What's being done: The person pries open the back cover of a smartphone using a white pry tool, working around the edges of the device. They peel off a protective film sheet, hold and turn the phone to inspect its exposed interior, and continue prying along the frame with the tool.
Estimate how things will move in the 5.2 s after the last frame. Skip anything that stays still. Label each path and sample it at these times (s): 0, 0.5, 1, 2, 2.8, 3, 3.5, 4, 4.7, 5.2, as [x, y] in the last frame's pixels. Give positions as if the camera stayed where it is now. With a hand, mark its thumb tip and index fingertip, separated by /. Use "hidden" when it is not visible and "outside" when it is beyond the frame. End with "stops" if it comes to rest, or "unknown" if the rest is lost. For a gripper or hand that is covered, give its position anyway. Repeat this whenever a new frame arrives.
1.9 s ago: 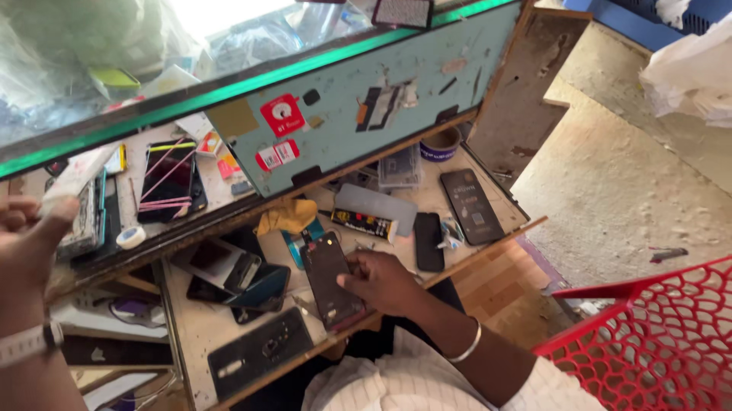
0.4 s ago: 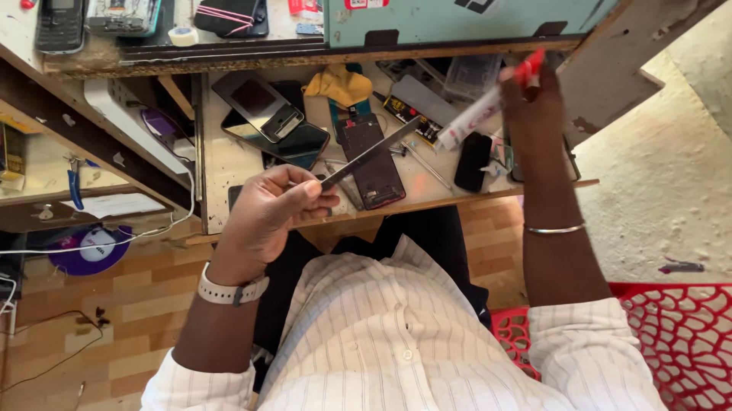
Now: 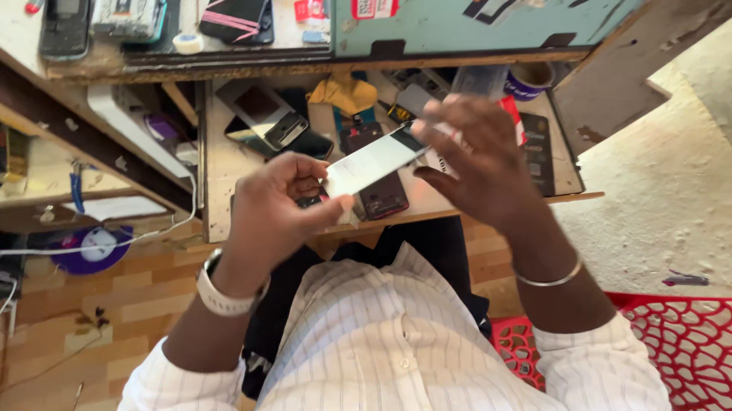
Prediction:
opened smartphone body with red frame: [375, 177] [375, 177] [381, 169] [368, 157] [337, 163] [338, 164] [347, 164] [346, 165] [362, 167] [373, 168]
black replacement screen with protective film: [375, 162] [423, 177] [524, 126] [426, 157] [378, 155] [375, 157] [382, 154] [380, 156] [370, 159] [375, 165]
left hand: [348, 199]/[325, 176] [390, 234]/[346, 166] [392, 176]/[336, 120] [357, 151]/[357, 142] [332, 144]/[344, 141] [330, 145]/[344, 142] [330, 143]/[344, 142] [335, 145]/[348, 142] [331, 148]/[346, 144] [334, 152]/[350, 145]
right hand: [418, 173]/[429, 125] [457, 155]/[470, 154] [494, 160]/[497, 147] [422, 209]/[419, 189] [391, 200]/[390, 186] [388, 202]/[385, 187] [395, 195]/[386, 177] [397, 197]/[389, 179] [382, 197]/[395, 142] [412, 167]/[398, 164]

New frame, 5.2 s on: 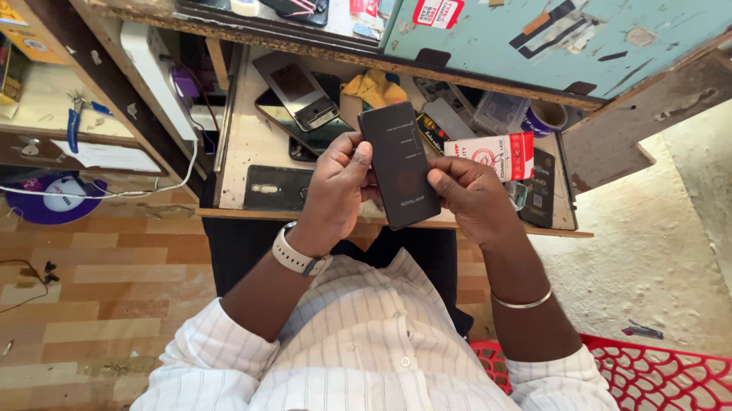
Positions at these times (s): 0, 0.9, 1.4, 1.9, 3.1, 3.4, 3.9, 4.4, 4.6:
opened smartphone body with red frame: [398, 167] [394, 181] [402, 179] [421, 154] [402, 180] [397, 201] [393, 219] [388, 228] [390, 221]
black replacement screen with protective film: [400, 164] [406, 175] [420, 170] [447, 173] [440, 161] [448, 142] stops
left hand: [367, 143]/[381, 140] [399, 170]/[396, 148] [419, 168]/[413, 145] [418, 142]/[425, 129] [373, 140]/[417, 141] [381, 164]/[415, 171] [383, 179]/[408, 187] [385, 183]/[406, 198] [378, 172]/[410, 188]
right hand: [434, 174]/[419, 168] [407, 217]/[406, 174] [408, 215]/[412, 187] [439, 200]/[423, 178] [440, 168]/[454, 148] [447, 154]/[461, 138] [415, 166]/[419, 154] [419, 180]/[429, 160] [460, 158]/[465, 152]

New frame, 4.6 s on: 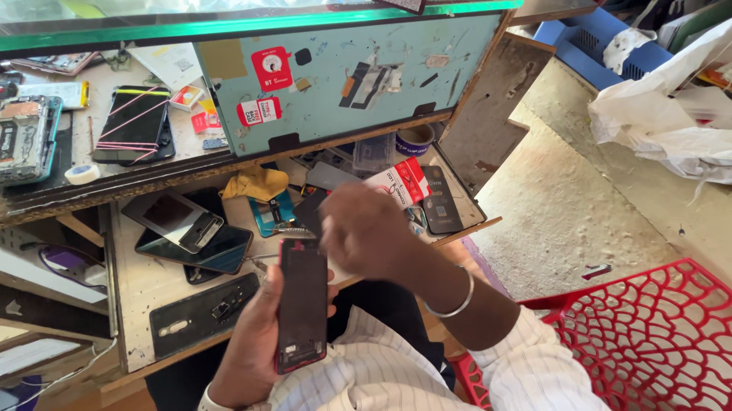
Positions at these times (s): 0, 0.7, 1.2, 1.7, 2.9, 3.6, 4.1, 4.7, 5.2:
opened smartphone body with red frame: [302, 305] [289, 298] [308, 303] [299, 292] [264, 280] [256, 277] [261, 278] [267, 283] [268, 278]
black replacement screen with protective film: [313, 209] [313, 209] [313, 209] [313, 209] [339, 224] [289, 259] [287, 263] [285, 267] [272, 270]
left hand: [268, 268]/[310, 263] [239, 268]/[305, 251] [267, 271]/[319, 255] [258, 261]/[313, 250] [208, 266]/[269, 239] [222, 261]/[260, 239] [234, 262]/[261, 236] [238, 274]/[263, 224] [233, 276]/[266, 220]
right hand: [335, 222]/[335, 216] [479, 284]/[482, 280] [304, 248]/[303, 230] [355, 196]/[359, 198] [368, 223]/[367, 224] [322, 279]/[324, 266] [326, 284]/[327, 270] [319, 281]/[311, 262] [309, 304]/[302, 245]

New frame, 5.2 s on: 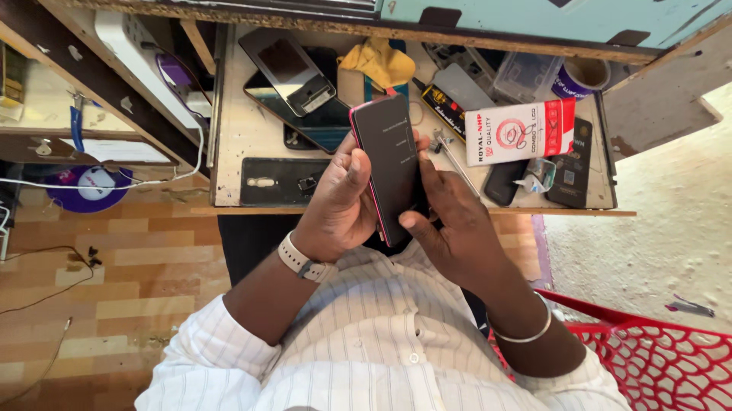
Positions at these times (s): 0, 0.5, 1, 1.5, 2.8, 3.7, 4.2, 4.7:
opened smartphone body with red frame: [377, 175] [393, 171] [412, 190] [402, 168] [396, 147] [384, 140] stops
black replacement screen with protective film: [391, 169] [396, 170] [426, 191] [404, 167] [398, 150] hidden hidden hidden
left hand: [351, 158]/[392, 108] [374, 142]/[390, 123] [402, 165]/[422, 148] [389, 143]/[405, 119] [376, 119]/[394, 100] [389, 132]/[378, 108] [404, 155]/[377, 109] [399, 147]/[377, 112]
right hand: [403, 218]/[421, 153] [428, 202]/[417, 186] [455, 153]/[444, 155] [453, 177]/[439, 167] [447, 186]/[428, 177] [440, 200]/[445, 180] [438, 199]/[434, 187] [429, 201]/[439, 183]

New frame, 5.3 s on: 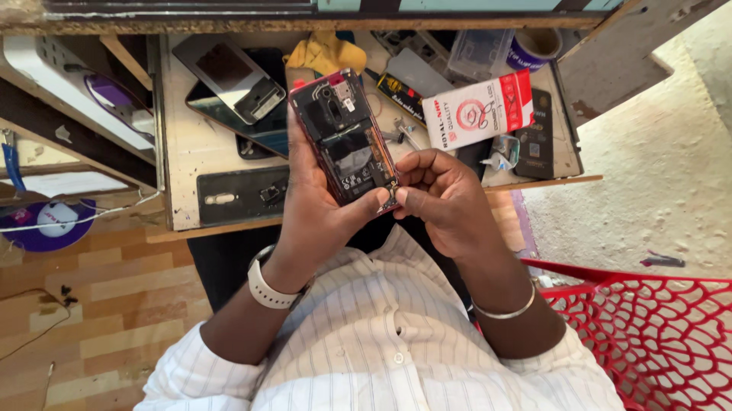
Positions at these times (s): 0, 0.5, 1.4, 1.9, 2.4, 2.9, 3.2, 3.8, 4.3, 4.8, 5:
opened smartphone body with red frame: [345, 143] [345, 150] [336, 160] [337, 161] [337, 149] [342, 150] [343, 152] [342, 150] [338, 151] [331, 149] [328, 153]
left hand: [389, 192]/[300, 99] [387, 204]/[379, 164] [369, 188]/[364, 165] [356, 177]/[352, 160] [370, 195]/[357, 158] [377, 202]/[363, 152] [363, 197]/[363, 153] [387, 212]/[373, 175] [382, 200]/[366, 173] [370, 186]/[351, 165] [372, 184]/[351, 163]
right hand: [401, 192]/[400, 169] [405, 197]/[402, 173] [389, 206]/[386, 183] [383, 205]/[381, 187] [387, 202]/[386, 181] [393, 199]/[395, 181] [393, 202]/[397, 183] [394, 203]/[398, 187] [395, 205]/[394, 192] [382, 208]/[379, 191] [379, 202]/[381, 184]

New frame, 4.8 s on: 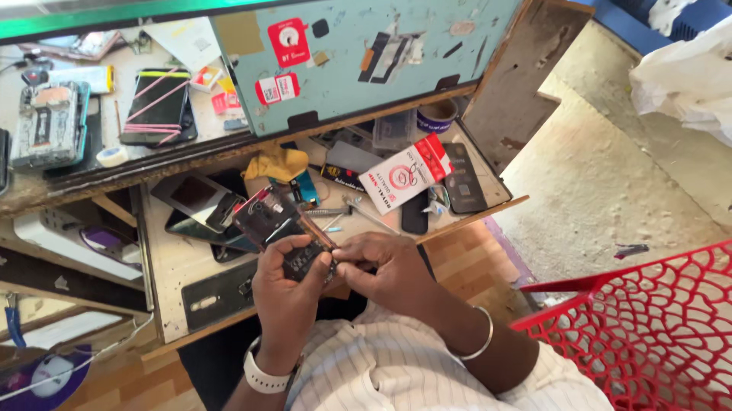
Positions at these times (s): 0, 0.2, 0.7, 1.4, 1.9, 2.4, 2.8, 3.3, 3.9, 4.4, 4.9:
opened smartphone body with red frame: [288, 235] [286, 239] [290, 240] [300, 233] [301, 233] [299, 231] [308, 229] [311, 230] [332, 221] [340, 204] [331, 205]
left hand: [327, 256]/[309, 243] [329, 254]/[307, 241] [324, 261]/[314, 241] [337, 259]/[322, 242] [344, 259]/[326, 247] [338, 260]/[322, 246] [358, 270]/[330, 236] [365, 267]/[324, 223] [364, 274]/[341, 210] [367, 260]/[351, 225] [357, 252]/[345, 224]
right hand: [343, 272]/[338, 258] [339, 267]/[338, 252] [350, 258]/[347, 247] [359, 258]/[364, 246] [368, 262]/[373, 240] [368, 259]/[368, 241] [374, 258]/[369, 241] [373, 257]/[364, 238] [362, 236]/[346, 237] [365, 228]/[350, 224] [352, 224]/[338, 224]

